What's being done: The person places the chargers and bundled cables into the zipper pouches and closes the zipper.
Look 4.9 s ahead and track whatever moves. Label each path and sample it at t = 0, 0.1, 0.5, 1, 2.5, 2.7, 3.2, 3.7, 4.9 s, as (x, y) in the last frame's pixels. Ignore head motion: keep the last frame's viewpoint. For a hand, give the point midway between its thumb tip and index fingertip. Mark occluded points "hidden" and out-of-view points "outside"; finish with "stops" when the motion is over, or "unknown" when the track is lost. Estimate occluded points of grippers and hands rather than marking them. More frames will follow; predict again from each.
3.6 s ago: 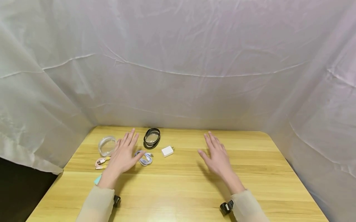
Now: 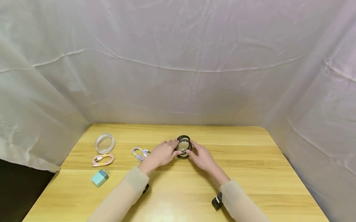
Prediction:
black-rimmed clear zipper pouch: (184, 147) (184, 150) (179, 161) (173, 170) (171, 172) (171, 172) (169, 172) (168, 172) hidden
left hand: (181, 146) (181, 149) (177, 161) (171, 172) (168, 175) (167, 174) (164, 172) (163, 170) unknown
right hand: (190, 145) (190, 148) (187, 159) (182, 169) (179, 169) (179, 169) (178, 170) (178, 178) (173, 153)

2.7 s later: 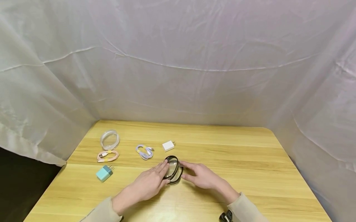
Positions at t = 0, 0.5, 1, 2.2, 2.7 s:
black-rimmed clear zipper pouch: (174, 170) (172, 170) (171, 170) hidden (166, 171)
right hand: (182, 168) (181, 169) (181, 176) (176, 152) (158, 147)

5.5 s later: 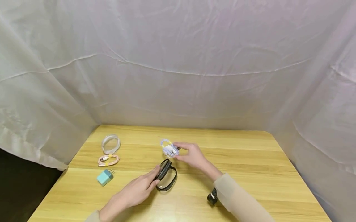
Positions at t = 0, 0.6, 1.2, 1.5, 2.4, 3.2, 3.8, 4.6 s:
black-rimmed clear zipper pouch: (166, 175) (168, 174) (172, 174) (174, 174) (179, 176) stops
bundled lavender cable: (170, 149) (184, 159) (186, 172) (184, 175) (184, 181) stops
left hand: (161, 173) (166, 171) (170, 171) (173, 171) (178, 173) stops
right hand: (174, 150) (189, 161) (189, 174) (187, 176) (183, 184) (186, 182) (186, 180) (182, 153)

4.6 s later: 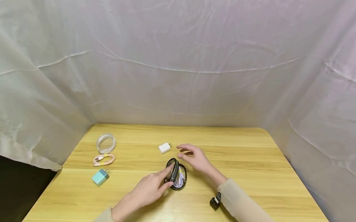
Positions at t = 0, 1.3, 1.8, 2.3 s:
right hand: (179, 151) (164, 148) (165, 148) (169, 145)

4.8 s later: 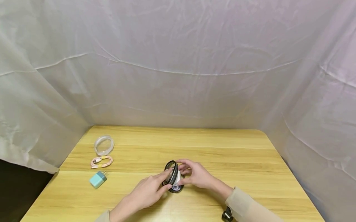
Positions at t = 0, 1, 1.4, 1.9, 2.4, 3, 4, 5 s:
black-rimmed clear zipper pouch: (174, 177) (174, 177) (174, 178) (175, 178) (175, 178) (175, 178) (177, 177) (182, 177)
bundled lavender cable: (176, 187) (176, 187) (176, 187) (176, 187) (176, 187) (176, 187) (175, 185) (186, 175)
left hand: (173, 176) (173, 180) (174, 180) (176, 181) (176, 184) (175, 179) (176, 178) (181, 177)
right hand: (178, 172) (180, 171) (184, 167) (181, 165) (180, 168) (180, 169) (184, 168) (191, 175)

